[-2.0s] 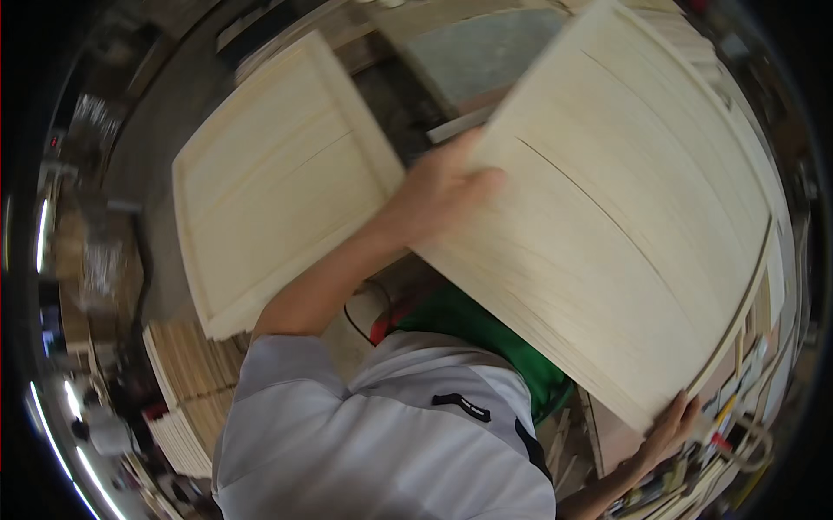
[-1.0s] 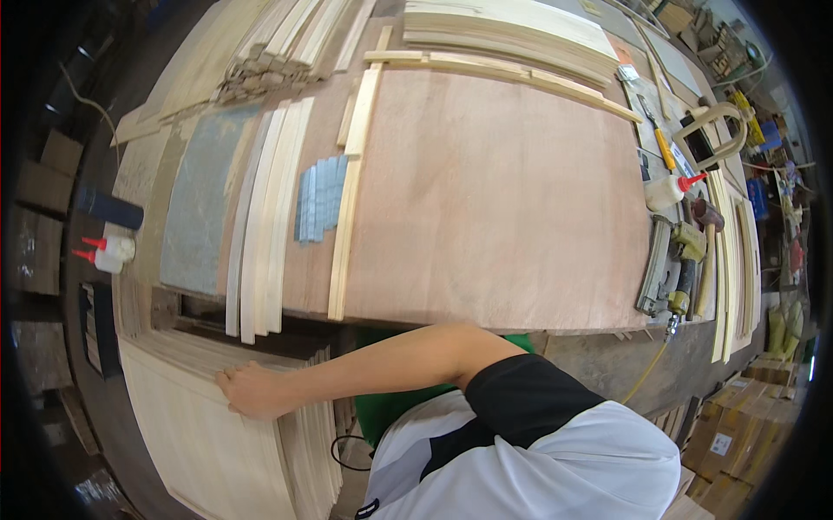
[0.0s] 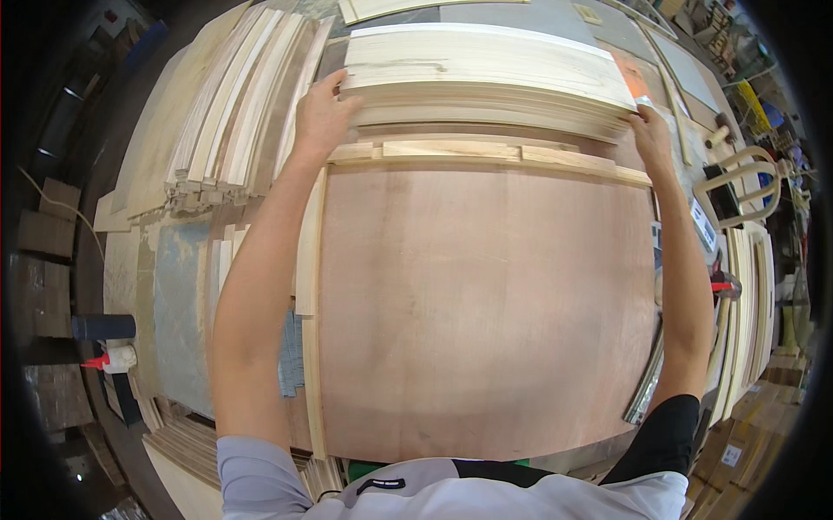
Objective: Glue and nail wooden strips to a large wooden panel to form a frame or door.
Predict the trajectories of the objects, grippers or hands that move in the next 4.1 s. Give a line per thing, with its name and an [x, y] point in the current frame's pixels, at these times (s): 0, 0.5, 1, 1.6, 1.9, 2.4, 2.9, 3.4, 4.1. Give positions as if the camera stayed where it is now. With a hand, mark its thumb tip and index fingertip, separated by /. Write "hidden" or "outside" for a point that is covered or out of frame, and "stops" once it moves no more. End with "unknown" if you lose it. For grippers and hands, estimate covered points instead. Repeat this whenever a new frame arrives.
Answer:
thin wooden board with pinkish stripe: [484, 58] [487, 51] [481, 159] [485, 229] [478, 227] [484, 228] [484, 214] stops
thin pale wooden board: hidden hidden [526, 94] [526, 94] [526, 94] [526, 94] [526, 94] [526, 94] [496, 65]
left hand: [358, 103]/[340, 78] [285, 38]/[276, 32] [266, 107]/[284, 97] [407, 298]/[410, 265] [418, 298]/[416, 263] [410, 283]/[415, 257] [392, 253]/[394, 231] [374, 201]/[371, 173] [354, 76]/[335, 78]
right hand: [630, 116]/[634, 107] [693, 93]/[689, 80] [679, 148]/[673, 138] [622, 263]/[632, 240] [612, 275]/[627, 252] [610, 276]/[627, 255] [593, 254]/[611, 234] [636, 206]/[641, 195] [618, 104]/[623, 110]

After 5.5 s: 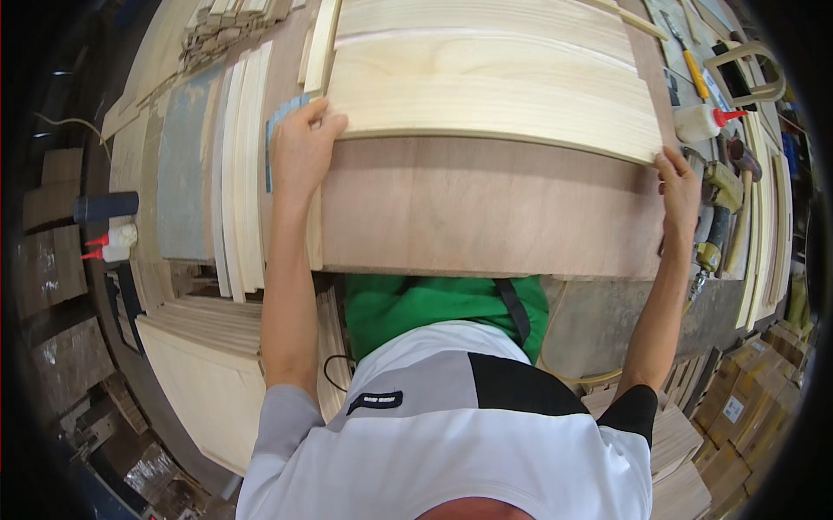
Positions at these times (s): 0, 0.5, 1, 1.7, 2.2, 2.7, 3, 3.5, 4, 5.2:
thin pale wooden board: [492, 134] [482, 89] stops
thin pale wooden board: [495, 88] [495, 67] [473, 144] [500, 207] [486, 204] [472, 202] stops
left hand: [339, 118]/[319, 105] [324, 80]/[316, 78] [313, 189]/[298, 165] [398, 263]/[391, 218] [439, 272]/[436, 220] [440, 251]/[430, 197] [457, 152]/[440, 106] [461, 160]/[444, 113] [459, 154]/[448, 113] [495, 306]/[516, 308]
right hand: [658, 154]/[659, 148] [690, 133]/[685, 125] [675, 208]/[682, 193] [634, 254]/[644, 238] [652, 187]/[658, 167] [652, 174]/[657, 156] [651, 95]/[654, 90] [639, 91]/[643, 78] [637, 88]/[638, 71] [699, 127]/[710, 128]

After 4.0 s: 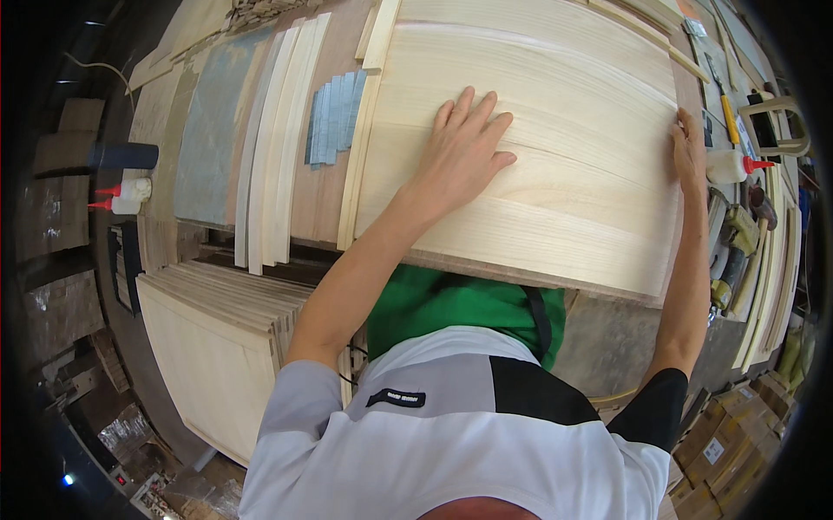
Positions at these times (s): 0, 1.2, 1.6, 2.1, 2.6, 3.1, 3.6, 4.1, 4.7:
white glue bottle with red nozzle: [726, 165] [734, 172] [738, 170] [714, 260] [694, 260] [499, 245] [474, 190] [446, 148] [412, 165]
left hand: [511, 159]/[505, 117] [585, 307]/[599, 312] [552, 358]/[577, 380] [523, 287]/[533, 248] [515, 281]/[521, 242] [510, 265]/[507, 208] [476, 219]/[461, 155] [508, 254]/[508, 221] [506, 252]/[504, 228]
right hand: [676, 125]/[679, 108] [726, 170]/[736, 173] [736, 163]/[743, 169] [719, 263]/[721, 243] [701, 266]/[702, 244] [528, 277]/[533, 192] [522, 221]/[518, 149] [473, 152]/[473, 110] [434, 180]/[437, 122]

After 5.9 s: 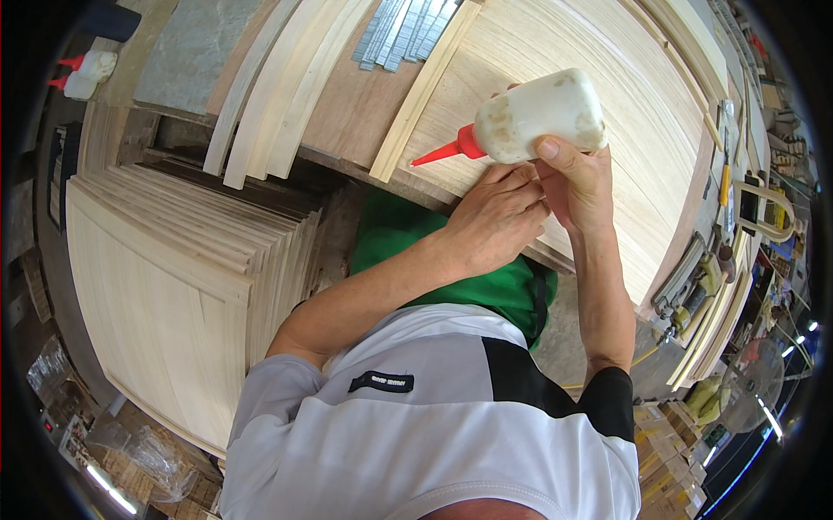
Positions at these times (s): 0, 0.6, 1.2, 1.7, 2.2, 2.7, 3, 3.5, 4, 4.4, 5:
white glue bottle with red nozzle: [538, 118] [544, 96] [580, 24] outside outside outside outside [673, 25] [725, 109] [730, 141] [731, 165]
left hand: [537, 228]/[547, 201] [537, 230]/[552, 203] [533, 238]/[549, 210] [535, 243]/[549, 214] [529, 250]/[546, 220] [526, 247]/[544, 219] [524, 244]/[541, 219] [518, 235]/[532, 213] [506, 223]/[517, 208] [502, 218]/[509, 204] [503, 208]/[514, 198]
right hand: [537, 140]/[539, 93] [546, 112]/[545, 72] [583, 28]/[580, 10] outside outside outside outside [678, 17]/[688, 17] [726, 101]/[735, 103] [739, 135]/[745, 139] [740, 161]/[743, 162]

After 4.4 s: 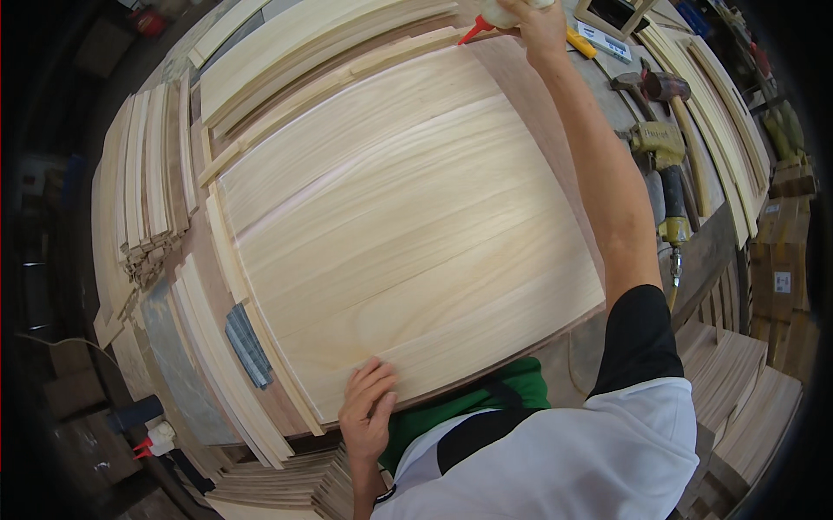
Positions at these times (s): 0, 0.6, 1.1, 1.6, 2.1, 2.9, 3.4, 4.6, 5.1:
white glue bottle with red nozzle: [508, 10] [543, 32] [592, 91] [644, 167] [670, 238] [517, 411] [344, 457] [663, 313] [710, 263]
left hand: [396, 393]/[393, 380] [391, 387]/[391, 375] [391, 380]/[390, 365] [391, 376]/[390, 359] unknown
right hand: outside [534, 12]/[539, 3] [579, 60]/[580, 49] [630, 129]/[631, 113] [658, 214]/[662, 190] [546, 366]/[545, 313] [351, 413]/[354, 361] [663, 301]/[677, 271] [727, 248]/[710, 222]

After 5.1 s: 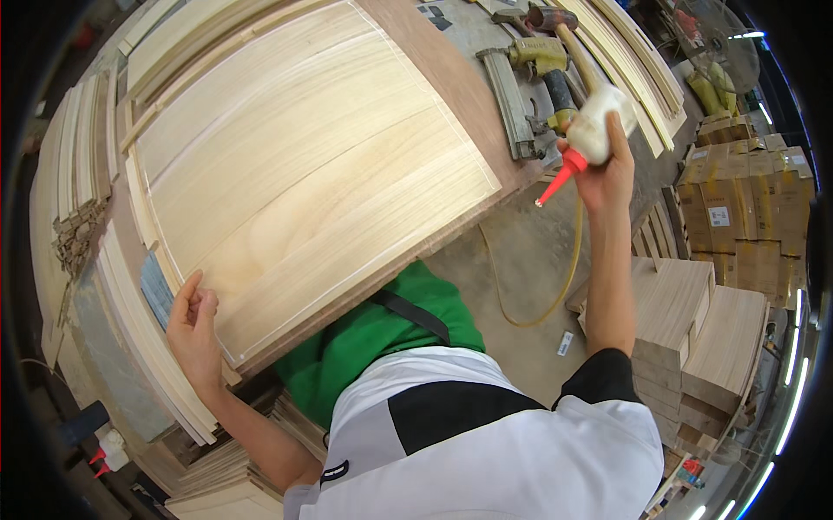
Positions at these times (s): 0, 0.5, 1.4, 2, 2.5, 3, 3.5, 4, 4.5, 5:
white glue bottle with red nozzle: [599, 126] [449, 4] [461, 13] stops
long narrow wooden strip: [112, 123] [112, 123] [112, 123] [112, 123] [88, 150] [177, 247] [182, 249] [184, 250] [197, 256] [192, 228]
left hand: [209, 294]/[199, 274] [196, 345]/[192, 344] [143, 327]/[131, 329] [115, 182]/[106, 175] [104, 199]/[102, 194] [256, 374]/[244, 355] [244, 367]/[232, 347] [242, 364]/[225, 345] [266, 355]/[229, 340] [221, 312]/[182, 297]
right hand: [617, 115]/[596, 103] [444, 19]/[465, 3] [427, 23]/[424, 10] [464, 103]/[460, 89] [401, 87]/[398, 77] [153, 176]/[164, 156] [162, 183]/[166, 167] [165, 178]/[167, 167] [167, 180]/[172, 158] [163, 171]/[172, 155]

